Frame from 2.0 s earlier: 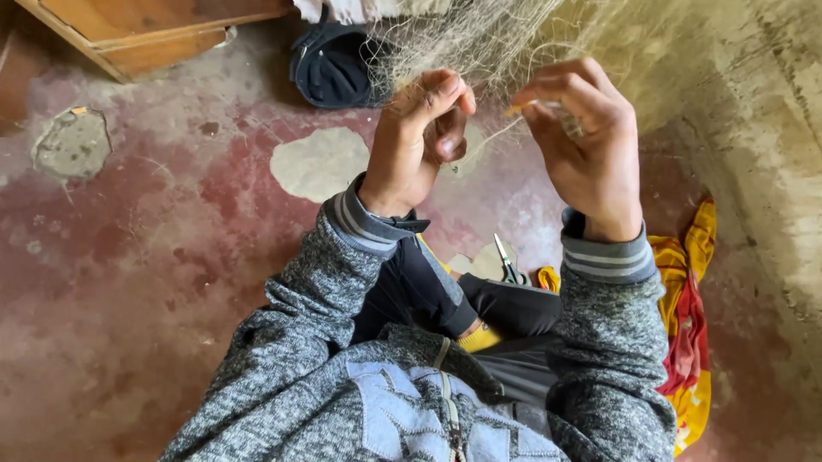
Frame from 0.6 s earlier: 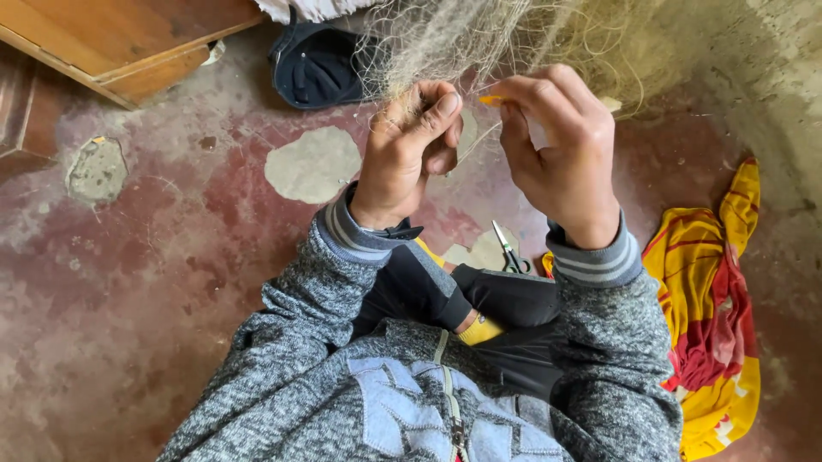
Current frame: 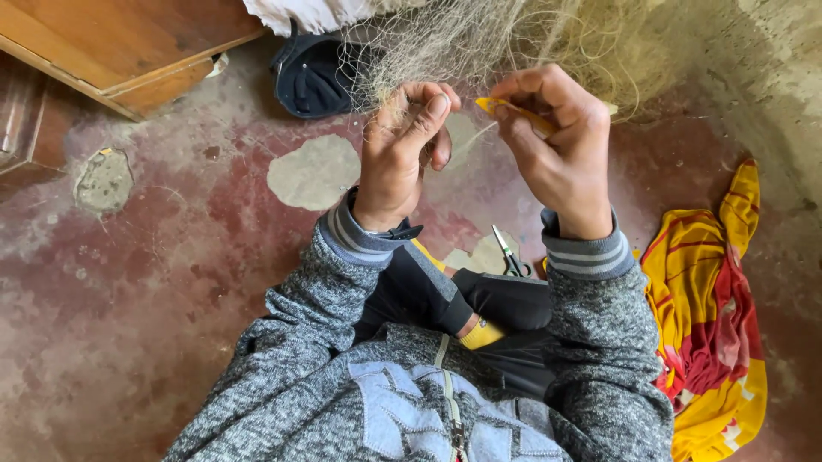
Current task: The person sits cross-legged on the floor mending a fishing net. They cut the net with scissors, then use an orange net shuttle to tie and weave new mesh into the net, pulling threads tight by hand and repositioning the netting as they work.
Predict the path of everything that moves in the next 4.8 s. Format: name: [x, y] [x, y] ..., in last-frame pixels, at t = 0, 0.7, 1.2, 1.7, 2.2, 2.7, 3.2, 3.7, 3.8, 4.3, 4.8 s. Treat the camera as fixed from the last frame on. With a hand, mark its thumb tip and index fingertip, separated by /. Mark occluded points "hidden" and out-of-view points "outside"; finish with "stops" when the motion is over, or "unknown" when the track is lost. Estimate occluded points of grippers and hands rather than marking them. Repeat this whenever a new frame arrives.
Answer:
orange net shuttle: [519, 114] [577, 193] [475, 204] [472, 217] [482, 212] [518, 173] [483, 203] [438, 207] [436, 204] [459, 215] [459, 217]
left hand: [441, 101]/[443, 108] [424, 108]/[425, 126] [444, 116]/[460, 103] [430, 116]/[446, 114] [450, 132]/[456, 127] [454, 130]/[453, 133] [431, 115]/[446, 108] [434, 127]/[448, 119] [436, 130]/[447, 119] [442, 136]/[446, 121] [453, 155]/[453, 128]
right hand: [500, 105]/[495, 98] [555, 174]/[551, 164] [463, 200]/[457, 192] [464, 209]/[456, 205] [468, 202]/[467, 207] [489, 176]/[489, 180] [458, 202]/[454, 192] [437, 203]/[425, 191] [435, 202]/[426, 190] [449, 208]/[444, 195] [443, 209]/[441, 192]

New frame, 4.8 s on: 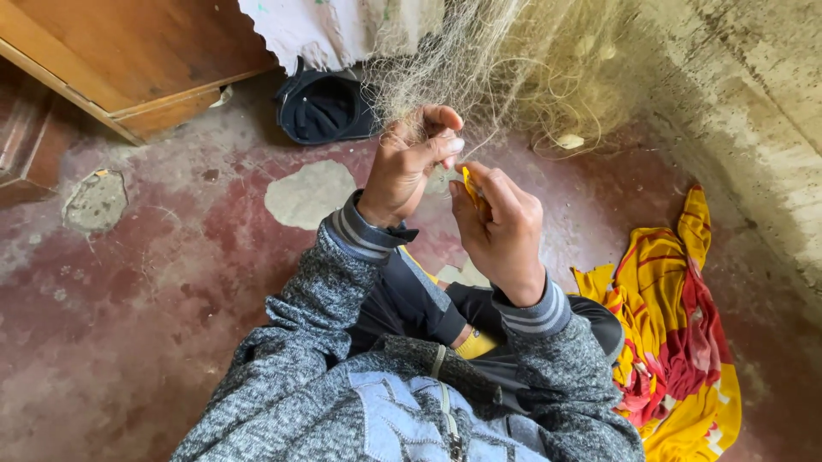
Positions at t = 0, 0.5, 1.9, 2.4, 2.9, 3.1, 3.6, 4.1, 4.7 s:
orange net shuttle: [473, 187] [462, 177] [511, 88] [497, 95] [478, 100] [485, 102] [495, 115] [498, 129] [496, 107]
left hand: [463, 143]/[462, 123] [464, 141]/[466, 121] [439, 111]/[446, 118] [445, 104]/[447, 113] [447, 102]/[450, 113] [451, 103]/[454, 115] [460, 110]/[459, 119] [464, 110]/[467, 121] [461, 114]/[461, 124]
right hand: [458, 182]/[458, 165] [454, 179]/[454, 155] [475, 97]/[482, 74] [495, 92]/[473, 93] [500, 95]/[475, 90] [491, 102]/[473, 92] [478, 109]/[482, 89] [492, 108]/[497, 104] [510, 106]/[495, 100]

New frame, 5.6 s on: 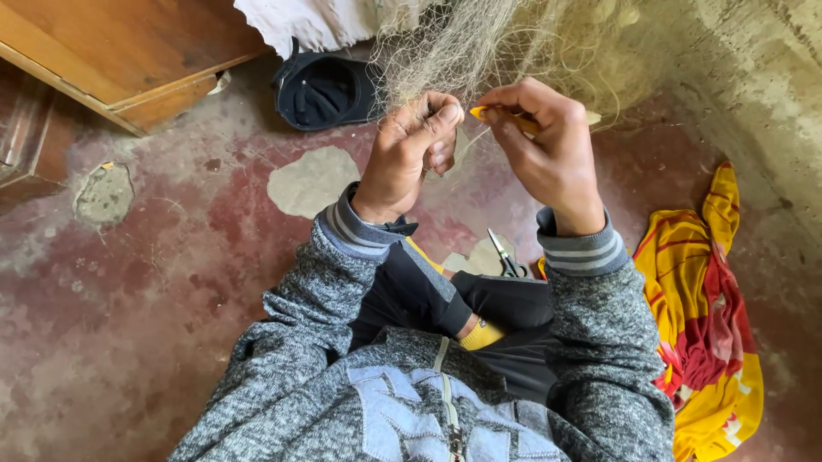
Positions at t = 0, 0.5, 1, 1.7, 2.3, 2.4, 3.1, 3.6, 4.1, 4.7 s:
orange net shuttle: [509, 119] [509, 121] [508, 119] [506, 124] [493, 125] [493, 125] [467, 137] [553, 111] [506, 130] [496, 165]
pale mesh fishing net: [460, 45] [457, 46] [456, 46] [466, 44] [477, 33] [476, 33] [469, 39] [460, 37] [454, 41] [465, 40]
right hand: [489, 110]/[479, 104] [487, 110]/[476, 106] [493, 112]/[478, 106] [490, 117]/[476, 109] [485, 115]/[498, 84] [488, 117]/[500, 85] [468, 141]/[463, 137] [524, 104]/[526, 104] [474, 125]/[462, 120] [472, 159]/[453, 152]

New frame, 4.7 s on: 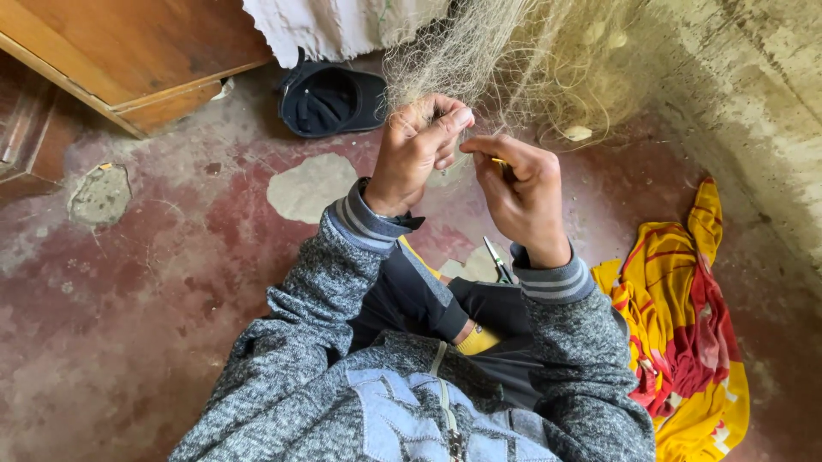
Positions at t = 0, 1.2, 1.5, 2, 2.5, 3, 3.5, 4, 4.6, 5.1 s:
orange net shuttle: [501, 162] [548, 168] [554, 162] [522, 156] [524, 159] [522, 148] [520, 136] [528, 127] [560, 187] [575, 227]
pale mesh fishing net: [473, 46] [463, 70] [463, 73] [477, 76] [478, 79] [485, 74] [490, 67] [502, 64] [499, 74] [480, 84]
left hand: [468, 112]/[470, 119] [454, 132]/[458, 125] [453, 135]/[453, 129] [441, 135]/[446, 133] [448, 136]/[456, 131] [462, 130]/[467, 124] [470, 123]/[474, 122] [455, 118]/[463, 113] [450, 132]/[458, 129] [447, 148]/[455, 146]
right hand: [478, 156]/[460, 148] [513, 156]/[511, 153] [522, 149]/[524, 141] [504, 140]/[496, 135] [500, 140]/[494, 135] [485, 144]/[487, 144] [489, 128]/[491, 143] [495, 122]/[502, 139] [570, 166]/[563, 135] [601, 219]/[626, 183]

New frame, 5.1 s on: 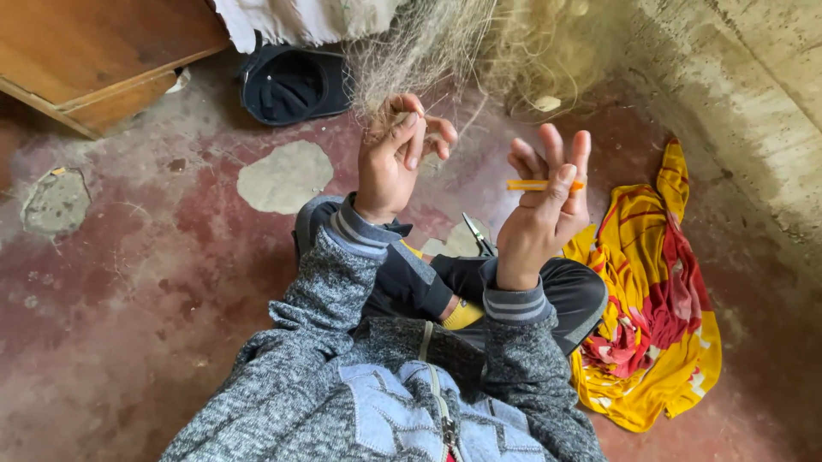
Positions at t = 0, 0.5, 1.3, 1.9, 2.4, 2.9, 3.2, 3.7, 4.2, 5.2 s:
orange net shuttle: [545, 185] [498, 248] [496, 122] [426, 94] [447, 106] [463, 121] [457, 117] [458, 112] [499, 70] [523, 114]
pale mesh fishing net: [439, 44] [452, 53] [426, 57] [380, 45] [401, 50] [420, 52] [426, 48] [431, 45] [423, 44] [405, 37]
left hand: [412, 114]/[420, 111] [425, 121]/[435, 119] [416, 125]/[425, 120] [391, 102]/[403, 93] [409, 112]/[420, 105] [416, 123]/[427, 116] [421, 123]/[432, 115] [428, 121]/[436, 115] [411, 107]/[419, 99] [396, 96]/[399, 89]
right hand: [569, 173]/[590, 135] [487, 240]/[491, 206] [509, 123]/[494, 112] [437, 91]/[427, 85] [457, 102]/[447, 95] [459, 113]/[453, 106] [458, 113]/[466, 97] [452, 110]/[447, 90] [518, 80]/[515, 75] [538, 104]/[539, 100]

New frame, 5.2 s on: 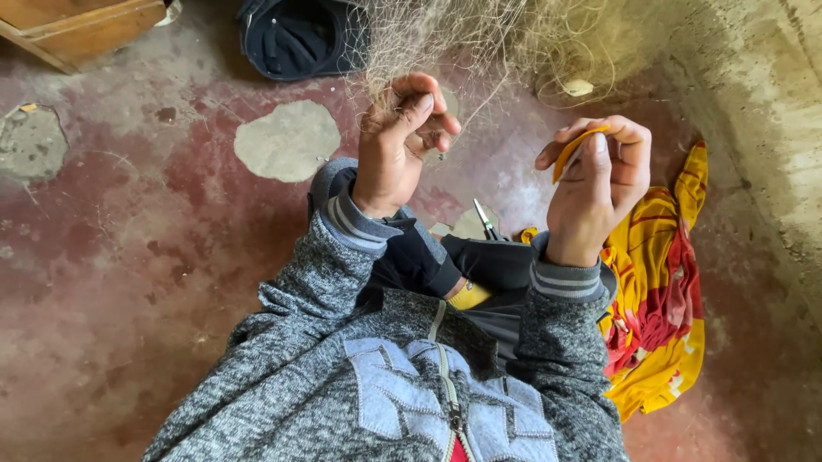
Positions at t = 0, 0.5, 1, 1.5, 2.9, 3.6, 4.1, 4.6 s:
orange net shuttle: [574, 145] [548, 91] [484, 77] [520, 137] [520, 95] [460, 123] [449, 148] [474, 135]
pale mesh fishing net: [450, 33] [446, 34] [419, 31] [430, 27] [439, 35] [438, 30] [461, 26] [462, 18]
left hand: [430, 102]/[435, 95] [429, 107]/[440, 93] [429, 109]/[440, 99] [432, 112]/[444, 99] [449, 137]/[455, 132] [436, 131]/[440, 131] [454, 120]/[461, 116] [455, 107]/[462, 112]
right hand: [595, 137]/[596, 132] [545, 86]/[530, 80] [473, 60]/[471, 80] [462, 110]/[476, 99] [530, 97]/[508, 82] [494, 110]/[468, 104] [438, 140]/[465, 127] [485, 180]/[479, 177]

